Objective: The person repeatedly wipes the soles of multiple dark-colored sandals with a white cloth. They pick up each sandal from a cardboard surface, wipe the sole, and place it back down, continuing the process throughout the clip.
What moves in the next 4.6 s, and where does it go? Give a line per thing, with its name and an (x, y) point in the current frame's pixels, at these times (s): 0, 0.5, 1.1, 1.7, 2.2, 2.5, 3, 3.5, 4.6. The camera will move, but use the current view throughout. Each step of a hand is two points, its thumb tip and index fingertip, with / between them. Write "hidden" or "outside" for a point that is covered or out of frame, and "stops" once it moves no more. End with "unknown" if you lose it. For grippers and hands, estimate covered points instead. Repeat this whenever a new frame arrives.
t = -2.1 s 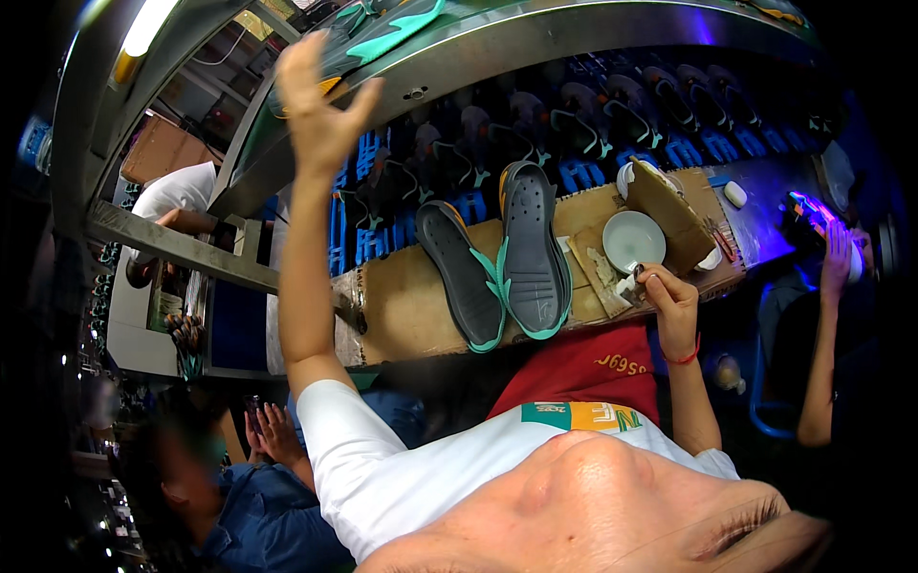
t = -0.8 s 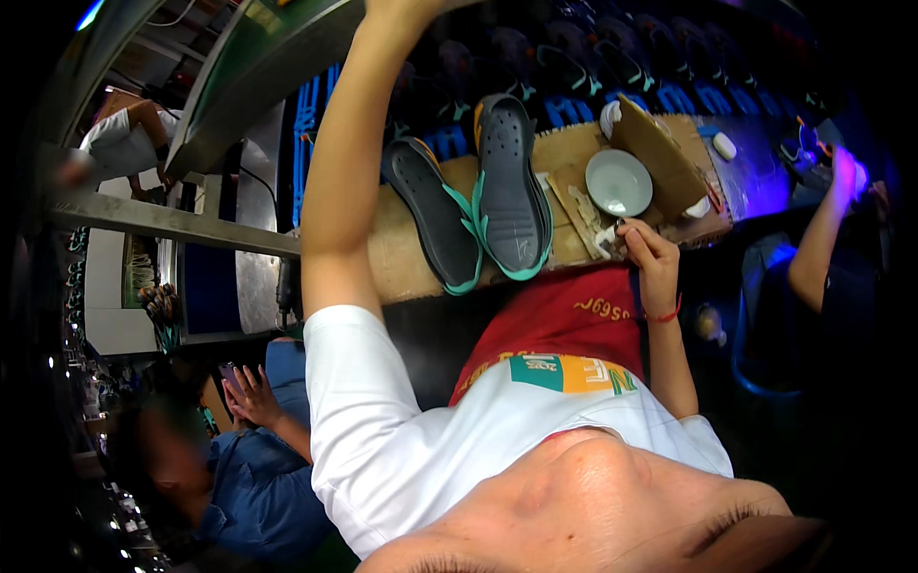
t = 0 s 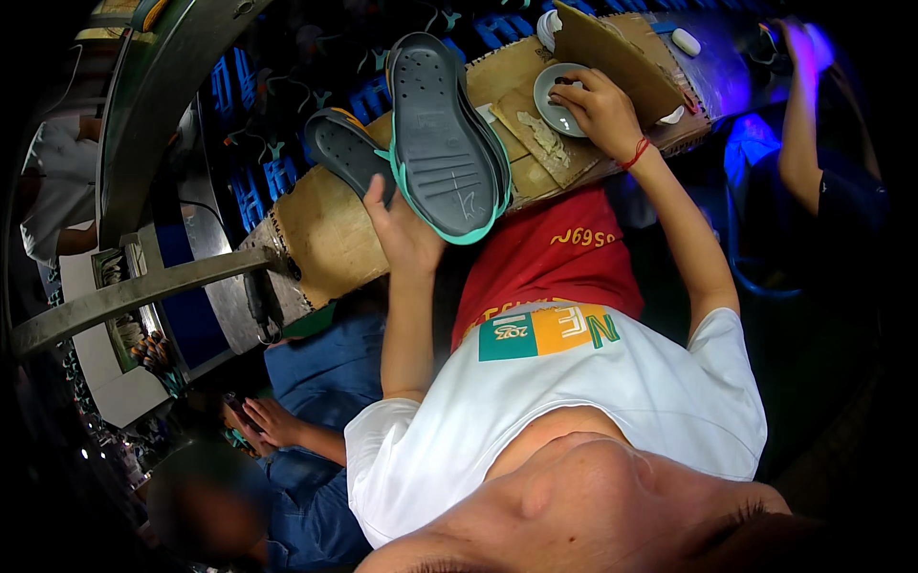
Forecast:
white cloth swab in a metal clip: (564, 89) (563, 101) (545, 149) (548, 175) (530, 202) (515, 217) (559, 180) (592, 158) (576, 167)
gray sandal sole with teal and orange trim: (438, 140) (450, 144) (405, 151) (401, 209) (454, 267) (466, 267) (430, 217) (125, 45) (132, 49)
left hand: (393, 177)/(424, 153) (417, 185)/(472, 139) (514, 219)/(471, 155) (517, 222)/(491, 144) (433, 187)/(437, 139) (447, 171)/(440, 125) (413, 149)/(428, 110) outside (128, 80)/(115, 95)
right hand: (561, 99)/(558, 91) (565, 104)/(561, 96) (563, 149)/(556, 140) (565, 169)/(555, 164) (549, 192)/(542, 190) (539, 207)/(532, 204) (587, 174)/(576, 173) (614, 152)/(601, 152) (599, 161)/(587, 162)

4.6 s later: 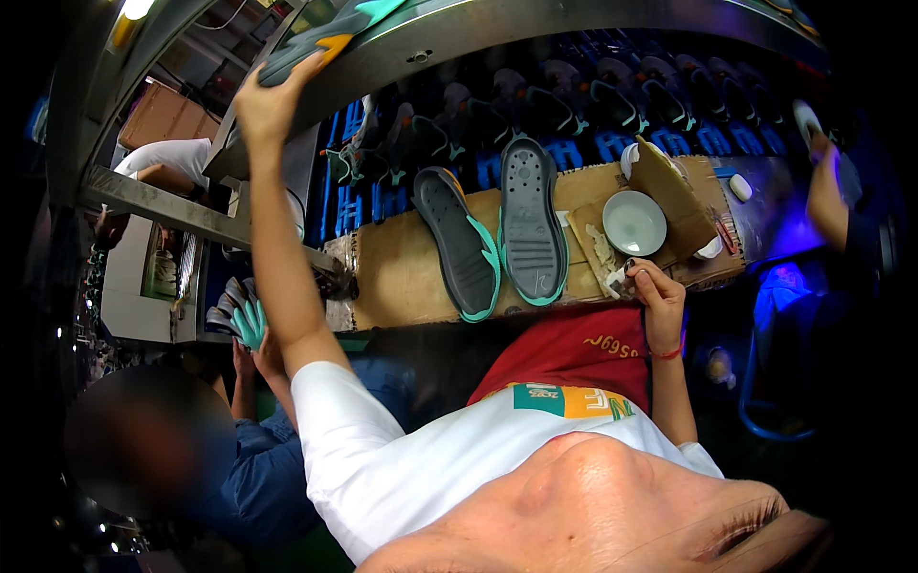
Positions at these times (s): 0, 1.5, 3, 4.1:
white cloth swab in a metal clip: (620, 276) (623, 232) (575, 266) (575, 291)
gray sandal sole with teal and orange trim: (458, 242) (458, 242) (470, 228) (446, 269)
left hand: (317, 57)/(294, 59) (449, 275)/(439, 273) (538, 310)/(525, 230) (553, 324)/(541, 254)
right hand: (639, 275)/(629, 274) (631, 232)/(630, 224) (589, 269)/(583, 261) (589, 275)/(583, 276)

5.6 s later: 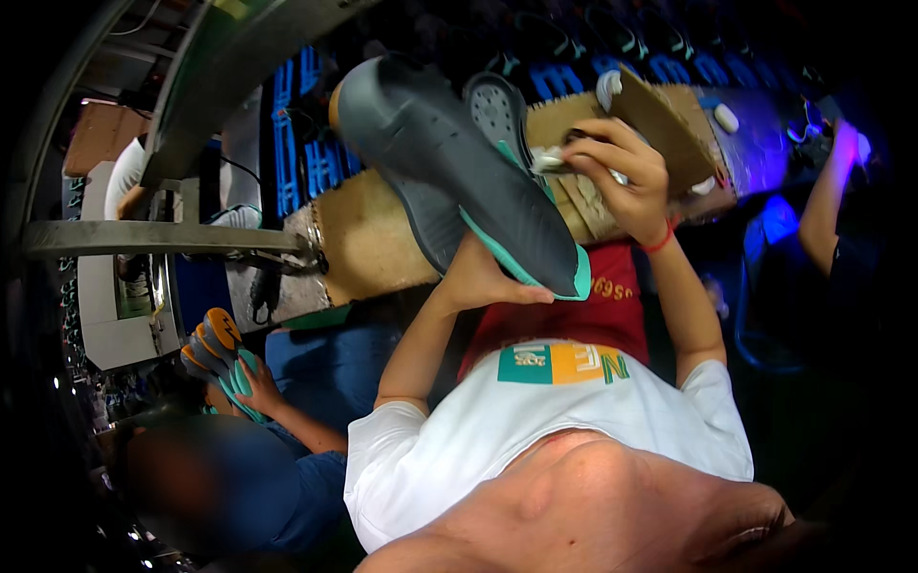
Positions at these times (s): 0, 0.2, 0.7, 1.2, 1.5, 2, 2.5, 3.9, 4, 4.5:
white cloth swab in a metal clip: (549, 156) (626, 151) (622, 193) (606, 202) (611, 198) (613, 146) (603, 161) (555, 238) (550, 243) (539, 271)
gray sandal sole with teal and orange trim: (456, 175) (330, 100) outside outside hidden hidden hidden hidden hidden hidden
gray sandal sole with teal and orange trim: (502, 122) (502, 122) (502, 122) (502, 122) (502, 122) (502, 122) (501, 168) (479, 293) (483, 295) (487, 292)
left hand: (546, 297)/(519, 184) (468, 130)/(410, 45) outside outside outside (479, 207)/(457, 187) (453, 187)/(502, 165) (456, 226)/(494, 191) (442, 214)/(489, 192) (456, 213)/(482, 179)
right hand: (579, 161)/(574, 148) (648, 156)/(641, 148) (646, 196)/(639, 192) (625, 205)/(618, 202) (634, 202)/(630, 197) (607, 156)/(607, 149) (605, 159)/(605, 152) (575, 233)/(567, 228) (571, 237)/(563, 233) (558, 263)/(550, 257)

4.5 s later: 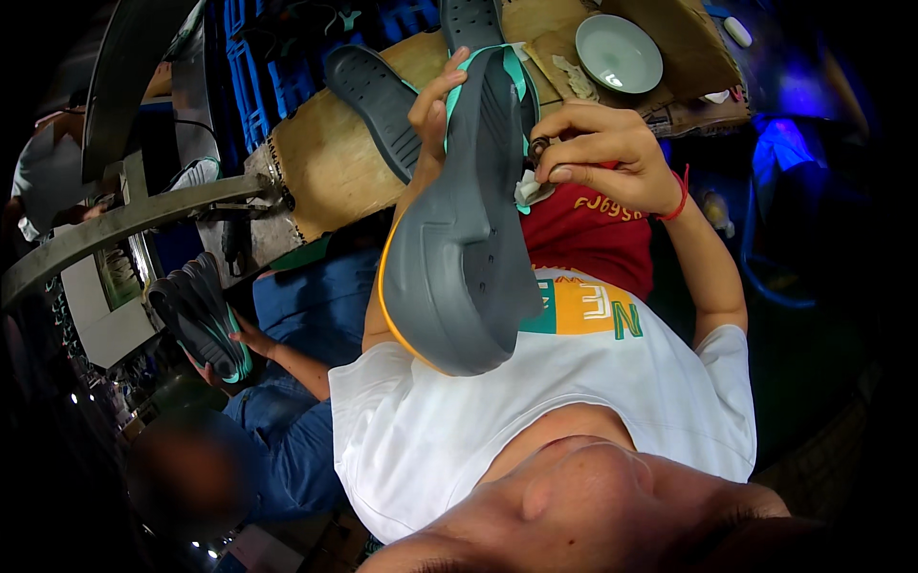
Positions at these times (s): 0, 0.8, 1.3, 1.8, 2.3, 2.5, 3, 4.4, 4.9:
white cloth swab in a metal clip: (532, 185) (613, 116) (618, 129) (601, 133) (608, 126) (602, 97) (601, 47) (586, 127) (584, 134)
gray sandal sole with teal and orange trim: (377, 110) (377, 110) (377, 110) (377, 110) (377, 110) (377, 110) (383, 135) (404, 108) (402, 103)
right hand: (555, 174)/(545, 167) (650, 113)/(635, 112) (647, 124)/(634, 124) (631, 125)/(618, 125) (633, 124)/(623, 120) (624, 101)/(618, 93) (600, 53)/(599, 46) (609, 129)/(600, 120) (612, 116)/(598, 113)

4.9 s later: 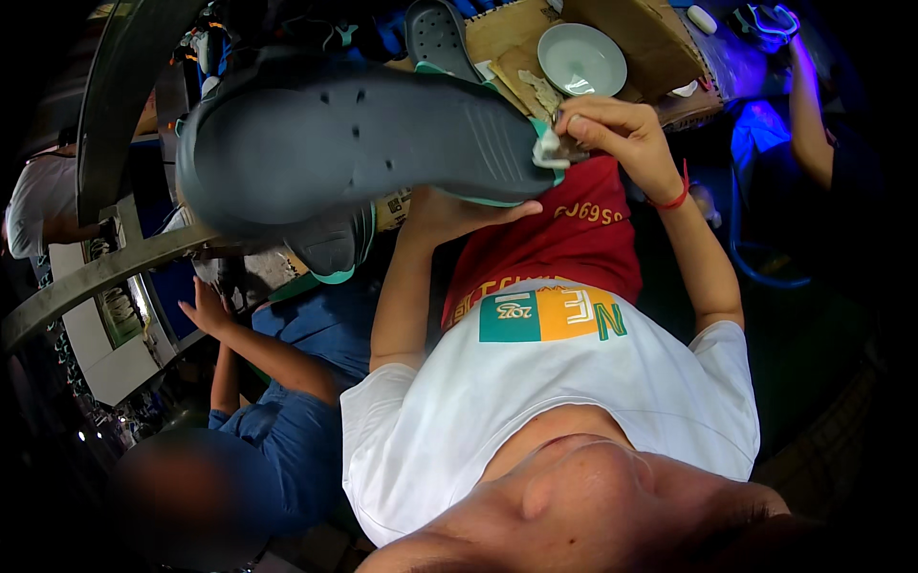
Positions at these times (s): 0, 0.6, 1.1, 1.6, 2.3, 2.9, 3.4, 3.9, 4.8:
white cloth swab in a metal clip: (549, 148) (527, 108) (503, 65) (630, 71) (605, 120) (613, 120) (578, 66) (563, 56) (550, 103)
gray sandal sole with teal and orange trim: (366, 143) (434, 104) (445, 113) (128, 10) hidden hidden hidden hidden hidden
gray sandal sole with teal and orange trim: (440, 40) (440, 40) (440, 40) (440, 40) (440, 40) (440, 40) (440, 40) (436, 98) (419, 86)
left hand: (528, 224)/(508, 133) (527, 236)/(483, 116) (531, 258)/(489, 111) outside unknown
right hand: (575, 126)/(561, 124) (555, 105)/(545, 94) (531, 74)/(524, 58) (669, 77)/(657, 69) (634, 115)/(622, 111) (636, 116)/(629, 113) (585, 66)/(583, 59) (565, 63)/(564, 53) (573, 112)/(566, 101)

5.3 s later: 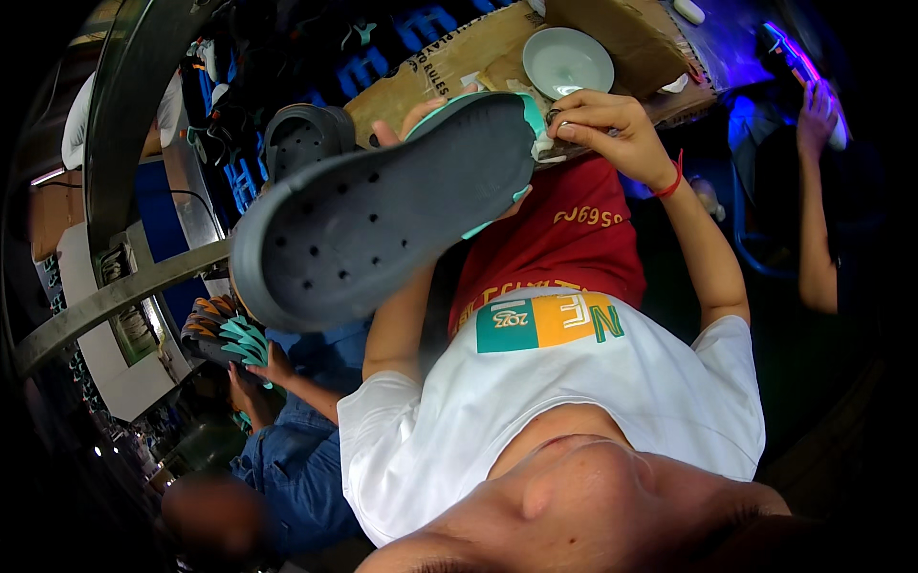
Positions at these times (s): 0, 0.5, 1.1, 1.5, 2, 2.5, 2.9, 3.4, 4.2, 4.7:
white cloth swab in a metal clip: (544, 142) (525, 171) (519, 200) (597, 122) (598, 143) (579, 150) (571, 152) (573, 156) (559, 170) (551, 174)
gray sandal sole with teal and orange trim: (394, 208) (448, 239) (467, 228) (214, 112) hidden (123, 25) (119, 10) hidden hidden hidden
stack of gray sandal soles with teal trim: (308, 143) (308, 143) (308, 143) (308, 143) (308, 143) (308, 143) (308, 143) (308, 143) (318, 204) (379, 148)
left hand: (477, 182)/(470, 103) (417, 157)/(451, 110) (487, 139)/(436, 94) (412, 33)/outside unknown
right hand: (564, 135)/(554, 129) (545, 164)/(538, 161) (544, 190)/(535, 187) (631, 116)/(612, 118) (623, 132)/(611, 134) (604, 136)/(593, 142) (597, 141)/(585, 143) (596, 143)/(585, 144) (581, 156)/(571, 158) (568, 159)/(559, 159)

